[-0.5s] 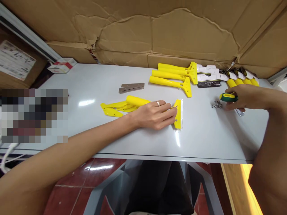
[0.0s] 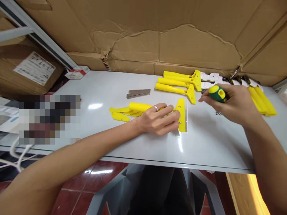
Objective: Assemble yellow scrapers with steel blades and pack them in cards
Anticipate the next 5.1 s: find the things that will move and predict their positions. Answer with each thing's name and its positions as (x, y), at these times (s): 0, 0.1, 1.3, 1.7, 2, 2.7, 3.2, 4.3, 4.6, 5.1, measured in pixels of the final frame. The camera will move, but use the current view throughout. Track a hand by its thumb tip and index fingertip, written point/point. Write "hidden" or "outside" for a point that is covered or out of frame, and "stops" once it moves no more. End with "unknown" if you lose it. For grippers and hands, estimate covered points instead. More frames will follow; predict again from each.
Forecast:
yellow scraper with steel blade: (162, 112) (163, 111) (163, 112) (161, 103) (163, 85) (171, 103) (172, 107) (150, 84) (167, 107) (173, 110)
green and yellow screwdriver: (218, 94) (215, 98) (204, 104) (207, 102) (213, 98) (209, 103) (200, 110) (184, 132) (201, 110) (210, 108)
left hand: (178, 117)/(173, 121) (177, 116)/(172, 120) (179, 122)/(172, 122) (174, 112)/(180, 113) (173, 89)/(170, 88) (183, 109)/(180, 106) (183, 115)/(184, 109) (166, 79)/(164, 75) (184, 103)/(181, 95) (190, 118)/(188, 105)
right hand: (202, 99)/(204, 99) (197, 102)/(199, 102) (187, 109)/(192, 111) (190, 107)/(193, 107) (194, 101)/(198, 103) (190, 107)/(191, 106) (184, 118)/(189, 117) (188, 132)/(184, 136) (185, 117)/(186, 116) (189, 115)/(193, 112)

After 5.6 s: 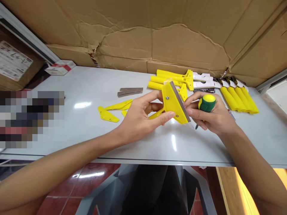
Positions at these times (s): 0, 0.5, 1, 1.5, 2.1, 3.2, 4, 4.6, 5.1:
yellow scraper with steel blade: (164, 109) (159, 109) (150, 119) (150, 118) (150, 123) stops
green and yellow screwdriver: (205, 106) (238, 87) (217, 101) (210, 99) (181, 124) (181, 123) (182, 122) (182, 122) (214, 96)
left hand: (177, 115)/(175, 102) (176, 111)/(171, 103) (168, 116)/(163, 110) (169, 116)/(165, 111) (171, 118)/(168, 116) (168, 118)/(168, 115) (168, 118)/(167, 115) (169, 120)/(166, 115) (170, 123)/(169, 116)
right hand: (185, 112)/(185, 107) (217, 81)/(221, 80) (209, 107)/(218, 105) (206, 104)/(211, 105) (182, 120)/(167, 121) (182, 122)/(168, 123) (177, 121)/(171, 123) (175, 120)/(172, 122) (200, 93)/(203, 91)

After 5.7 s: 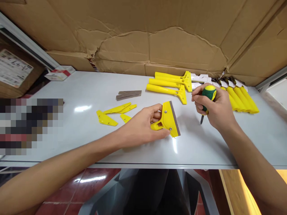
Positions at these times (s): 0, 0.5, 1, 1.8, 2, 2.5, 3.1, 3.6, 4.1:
yellow scraper with steel blade: (159, 124) (159, 125) (152, 118) (153, 119) (153, 118) (152, 118) (153, 119) stops
green and yellow screwdriver: (208, 99) (207, 98) (207, 99) (196, 99) (195, 99) (194, 99) (194, 99) (190, 102) (199, 99)
left hand: (174, 133)/(169, 120) (176, 135)/(172, 120) (169, 123)/(167, 120) (167, 127)/(160, 128) (166, 126)/(161, 128) (166, 125)/(162, 127) (165, 126)/(165, 126) stops
right hand: (195, 98)/(195, 97) (192, 99)/(195, 96) (192, 98)/(195, 97) (202, 87)/(200, 89) (201, 88)/(198, 90) (200, 88)/(198, 89) (200, 87)/(196, 90) (197, 86)/(193, 92) (205, 82)/(203, 89)

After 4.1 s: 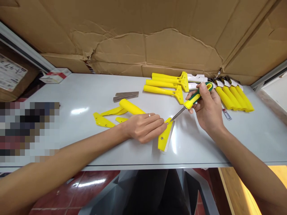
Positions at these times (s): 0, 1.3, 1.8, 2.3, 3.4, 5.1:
green and yellow screwdriver: (194, 99) hidden hidden (191, 96) (190, 97) (186, 97)
left hand: (163, 128)/(163, 127) (164, 122)/(162, 124) (161, 119)/(160, 122) (162, 120)/(160, 123) (164, 126)/(159, 128) (163, 122)/(158, 126)

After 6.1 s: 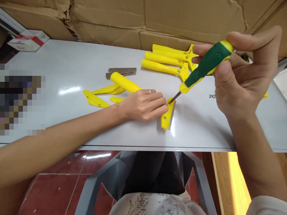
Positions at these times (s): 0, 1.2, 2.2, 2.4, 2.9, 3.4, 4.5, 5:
green and yellow screwdriver: (201, 70) (203, 77) (195, 77) (199, 78) (197, 80) (196, 79) (197, 74) (187, 78)
right hand: (217, 73)/(232, 41) (236, 71)/(239, 22) (213, 78)/(216, 22) (208, 83)/(216, 34) (216, 87)/(222, 16) (200, 90)/(213, 49) (197, 84)/(211, 34) (187, 89)/(187, 75)

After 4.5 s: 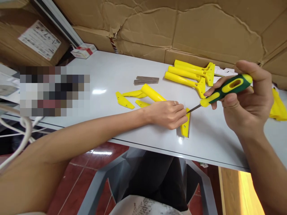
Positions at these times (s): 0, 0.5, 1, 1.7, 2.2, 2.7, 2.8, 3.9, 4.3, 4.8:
yellow scraper with steel blade: (168, 108) (168, 109) (171, 110) (166, 103) (158, 80) (179, 46) (177, 52) (183, 47) (190, 54) (190, 53)
green and yellow screwdriver: (221, 94) (207, 94) (191, 103) (189, 101) stops
black and white packaging card: hidden (227, 86) (227, 86) (227, 86) (224, 85) (225, 85) (232, 80) (226, 82) (223, 85) (219, 83)
left hand: (186, 117)/(178, 119) (185, 115)/(180, 115) (186, 116)/(186, 117) (183, 107)/(181, 110) (177, 84)/(177, 80) (199, 30)/(181, 42) (192, 33)/(174, 45) (164, 34)/(171, 45) (171, 46)/(179, 52) (170, 41)/(176, 51)
right hand: (219, 101)/(238, 69) (206, 103)/(210, 93) (203, 112)/(191, 113) (222, 92)/(219, 80) (221, 90)/(225, 76) (220, 90)/(222, 80) (228, 82)/(229, 76) (226, 82)/(240, 68) (230, 80)/(232, 76) (234, 78)/(226, 79)

